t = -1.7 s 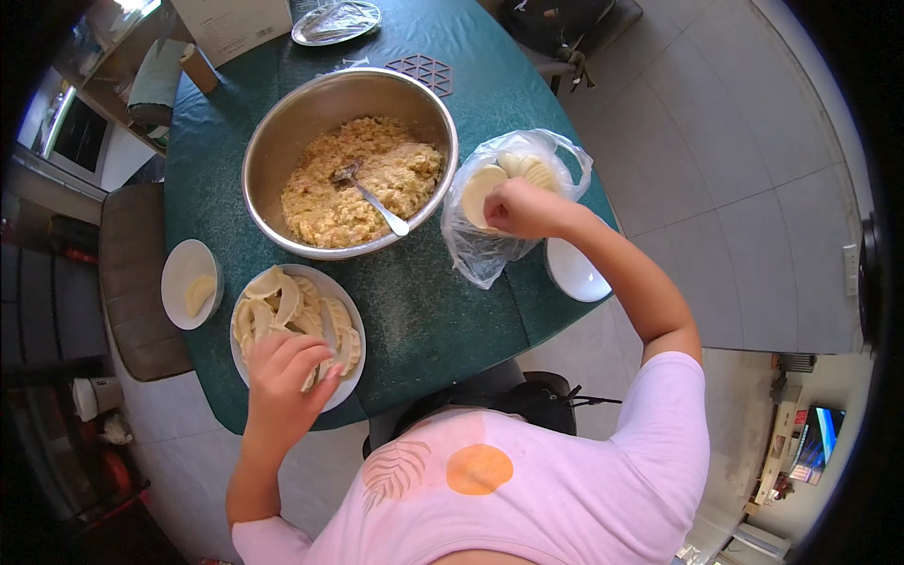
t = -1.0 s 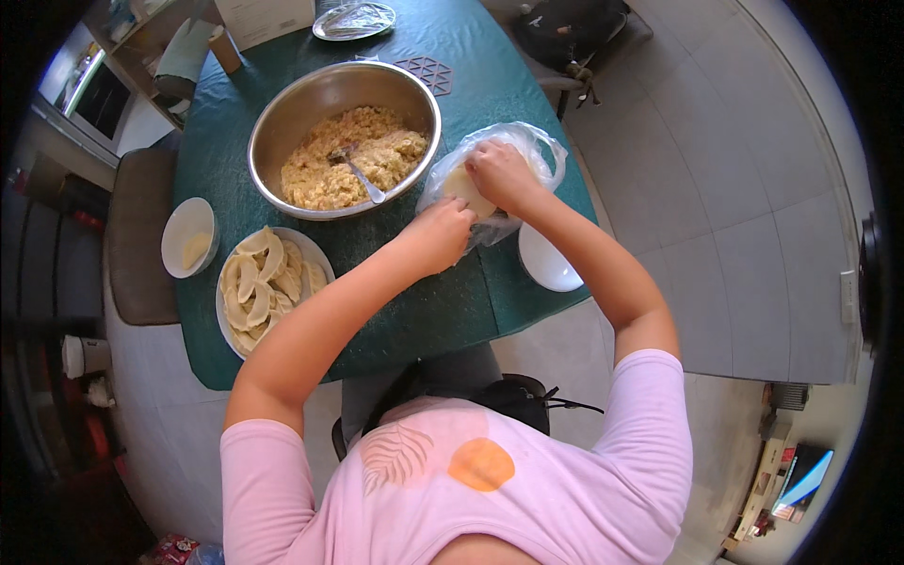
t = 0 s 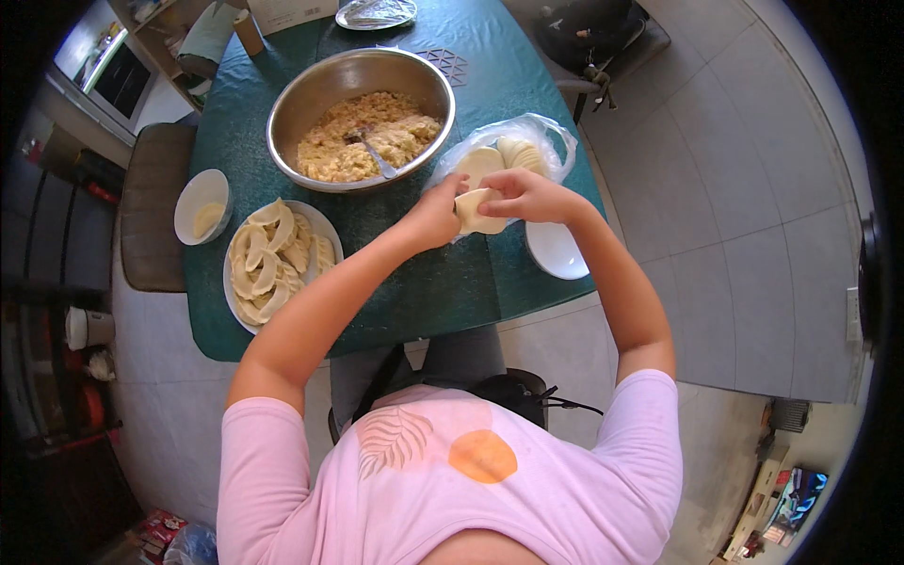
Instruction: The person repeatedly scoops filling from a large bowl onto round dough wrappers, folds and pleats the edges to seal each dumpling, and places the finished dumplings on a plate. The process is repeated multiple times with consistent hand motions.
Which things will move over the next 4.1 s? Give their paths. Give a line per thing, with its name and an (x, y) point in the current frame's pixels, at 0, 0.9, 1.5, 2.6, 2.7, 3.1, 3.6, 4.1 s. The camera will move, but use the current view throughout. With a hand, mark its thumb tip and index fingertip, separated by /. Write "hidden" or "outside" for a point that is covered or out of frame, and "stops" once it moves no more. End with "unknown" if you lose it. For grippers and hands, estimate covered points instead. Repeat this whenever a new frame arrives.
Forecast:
metal spoon: (373, 153) (368, 147) (398, 105) (367, 141) (362, 143) (361, 147) (368, 164) (417, 101)
round dumpling wrapper: (480, 212) (338, 269) (333, 279) (325, 270) (322, 270) (315, 267) (310, 255) (308, 193)
left hand: (450, 213)/(466, 173) (332, 267)/(343, 247) (321, 276)/(318, 266) (310, 260)/(326, 247) (310, 256)/(328, 244) (302, 251)/(321, 241) (295, 243)/(312, 233) (297, 178)/(315, 166)
right hand: (479, 212)/(473, 205) (401, 184)/(385, 174) (436, 63)/(427, 81) (412, 153)/(404, 148) (408, 156)/(400, 151) (403, 158)/(397, 156) (424, 133)/(409, 151) (489, 76)/(466, 86)

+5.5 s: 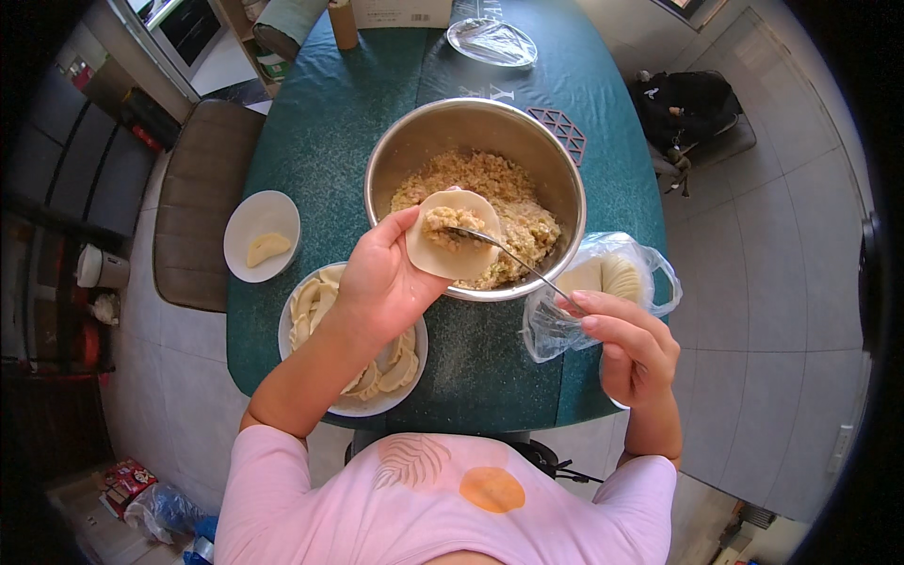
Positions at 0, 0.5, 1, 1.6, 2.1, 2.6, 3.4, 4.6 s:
metal spoon: (513, 257) (533, 238) (551, 217) (486, 204) (486, 205) (471, 222) (467, 237) (495, 257)
round dumpling wrapper: (453, 236) (456, 244) (439, 241) (372, 222) (368, 220) (366, 225) (357, 221) (435, 233)
left hand: (414, 209)/(456, 195) (415, 215)/(455, 199) (397, 215)/(433, 197) (332, 204)/(368, 185) (354, 245)/(366, 193) (346, 238)/(365, 199) (335, 237)/(355, 197) (409, 258)/(435, 199)
right hand: (602, 340)/(584, 318) (644, 281)/(610, 264) (656, 260)/(624, 248) (505, 224)/(504, 213) (519, 202)/(515, 203) (512, 233)/(506, 226) (524, 212)/(509, 222) (544, 367)/(548, 347)

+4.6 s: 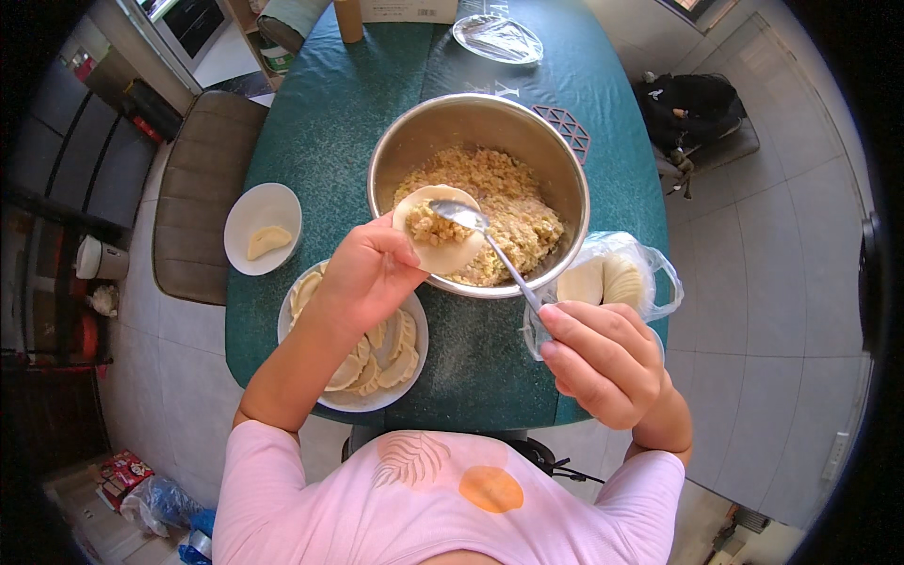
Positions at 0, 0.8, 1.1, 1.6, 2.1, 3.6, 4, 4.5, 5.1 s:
metal spoon: (500, 254) (545, 249) (500, 256) (511, 307) stops
round dumpling wrapper: (439, 229) (475, 343) (432, 386) (442, 396) (533, 402) (592, 428) (584, 395) (582, 423) (573, 419)
left hand: (413, 253)/(439, 195) (442, 368)/(483, 310) (403, 415)/(438, 351) (416, 420)/(452, 361) (510, 424)/(544, 378) (562, 447)/(606, 407) (562, 425)/(594, 363) (597, 429)/(596, 393) (594, 419)/(590, 401)
right hand: (546, 364)/(551, 344) (560, 312)/(561, 293) (517, 327)/(512, 315) (537, 338)/(532, 318) (624, 372)/(612, 358) (636, 401)/(611, 401) (643, 413)/(632, 414) (613, 424)/(622, 419) (600, 421)/(615, 411)

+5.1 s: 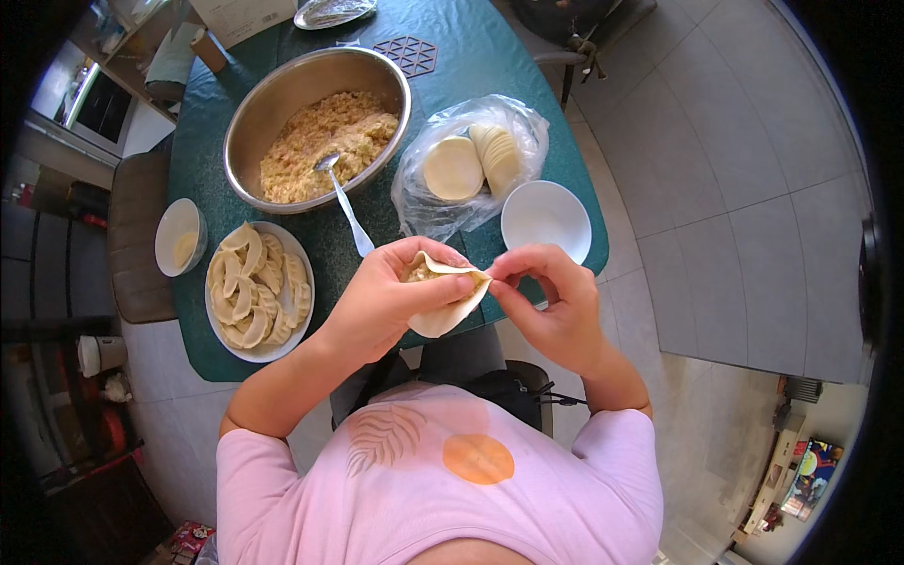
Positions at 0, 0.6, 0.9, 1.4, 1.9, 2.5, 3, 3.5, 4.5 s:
round dumpling wrapper: (446, 294) (442, 305) (439, 301) (441, 303) (439, 308) (438, 303) (432, 307) stops
left hand: (466, 283)/(464, 267) (464, 294)/(464, 281) (456, 281)/(456, 270) (463, 303)/(463, 289) (456, 300)/(452, 284) (447, 299)/(452, 277) (444, 316)/(445, 291) (435, 305)/(443, 284) (429, 313)/(433, 289)
right hand: (494, 290)/(501, 270) (487, 298)/(485, 279) (489, 297)/(491, 279) (483, 307)/(486, 289) (482, 306)/(485, 287) (485, 305)/(484, 290) (472, 321)/(476, 299) (473, 317)/(470, 294) (458, 317)/(453, 298)

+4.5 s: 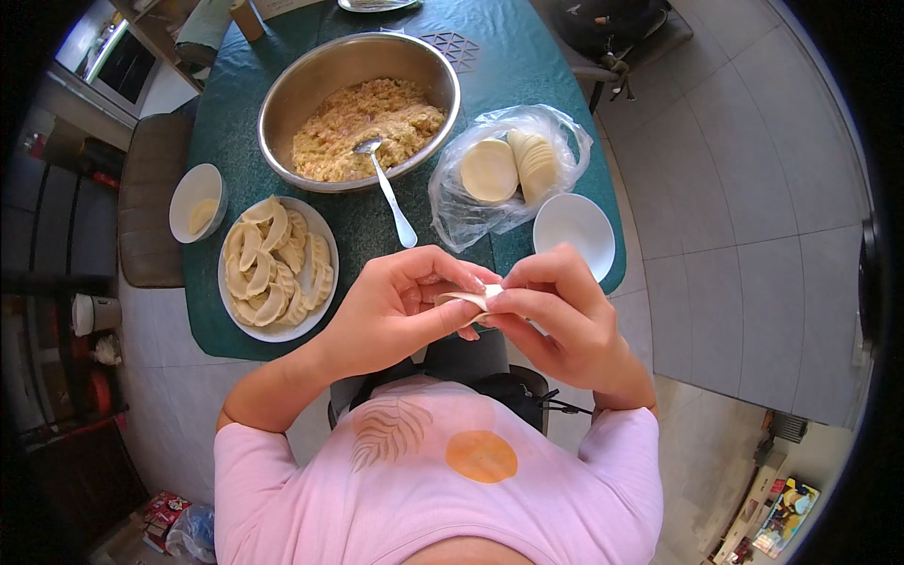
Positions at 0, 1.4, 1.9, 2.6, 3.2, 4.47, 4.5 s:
round dumpling wrapper: (473, 304) (471, 301) (466, 286) (455, 289) (451, 289) (307, 310) (306, 309)
left hand: (470, 310)/(476, 286) (463, 300)/(471, 282) (463, 302)/(452, 256) (451, 307)/(441, 270) (445, 309)/(439, 268) (295, 308)/(312, 268) (292, 308)/(309, 268)
right hand: (497, 316)/(500, 297) (484, 301)/(481, 276) (479, 276)/(482, 260) (470, 290)/(472, 268) (465, 287)/(461, 267) (361, 308)/(350, 288) (357, 311)/(348, 294)

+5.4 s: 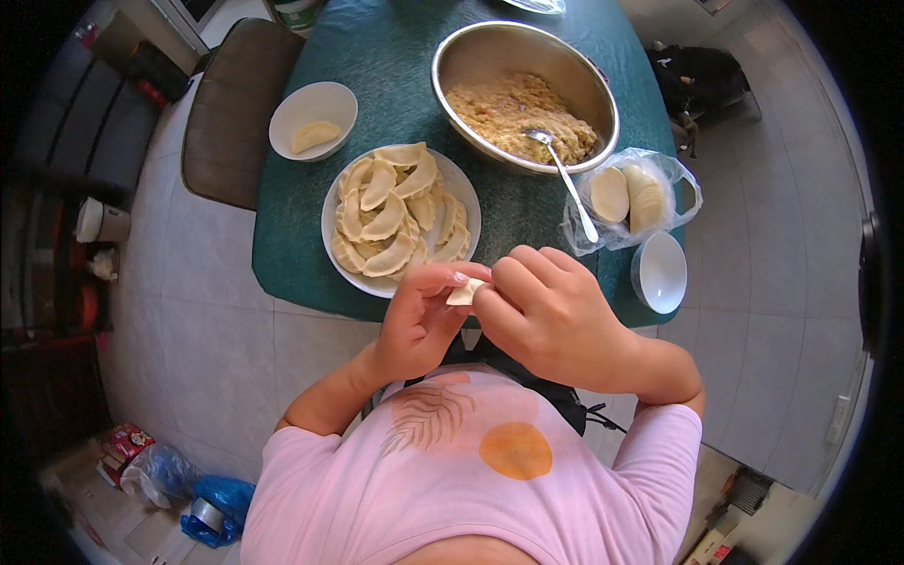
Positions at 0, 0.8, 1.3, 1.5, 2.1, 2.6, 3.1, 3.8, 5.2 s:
metal spoon: (566, 181) (566, 181) (566, 181) (566, 181) (566, 181) (566, 181) (566, 181) (566, 181) (563, 161)
round dumpling wrapper: (468, 292) (442, 267) (435, 207) (436, 201) (443, 197) stops
round dumpling wrapper: (609, 195) (609, 195) (609, 195) (609, 195) (609, 195) (603, 189) (597, 198) (607, 198) (496, 281)
left hand: (464, 308)/(463, 279) (433, 288)/(436, 257) (431, 224)/(430, 200) (430, 224)/(428, 203) (430, 230)/(428, 207) (473, 254)/(475, 234) (594, 279)/(603, 270) (580, 232)/(589, 209) (495, 269)/(498, 262)
right hand: (496, 321)/(499, 302) (458, 242)/(455, 246) (442, 178)/(444, 180) (447, 186)/(444, 173) (601, 208)/(603, 205) (591, 209)/(589, 205) (608, 188)/(607, 184) (598, 199)/(599, 196) (583, 214)/(571, 189)

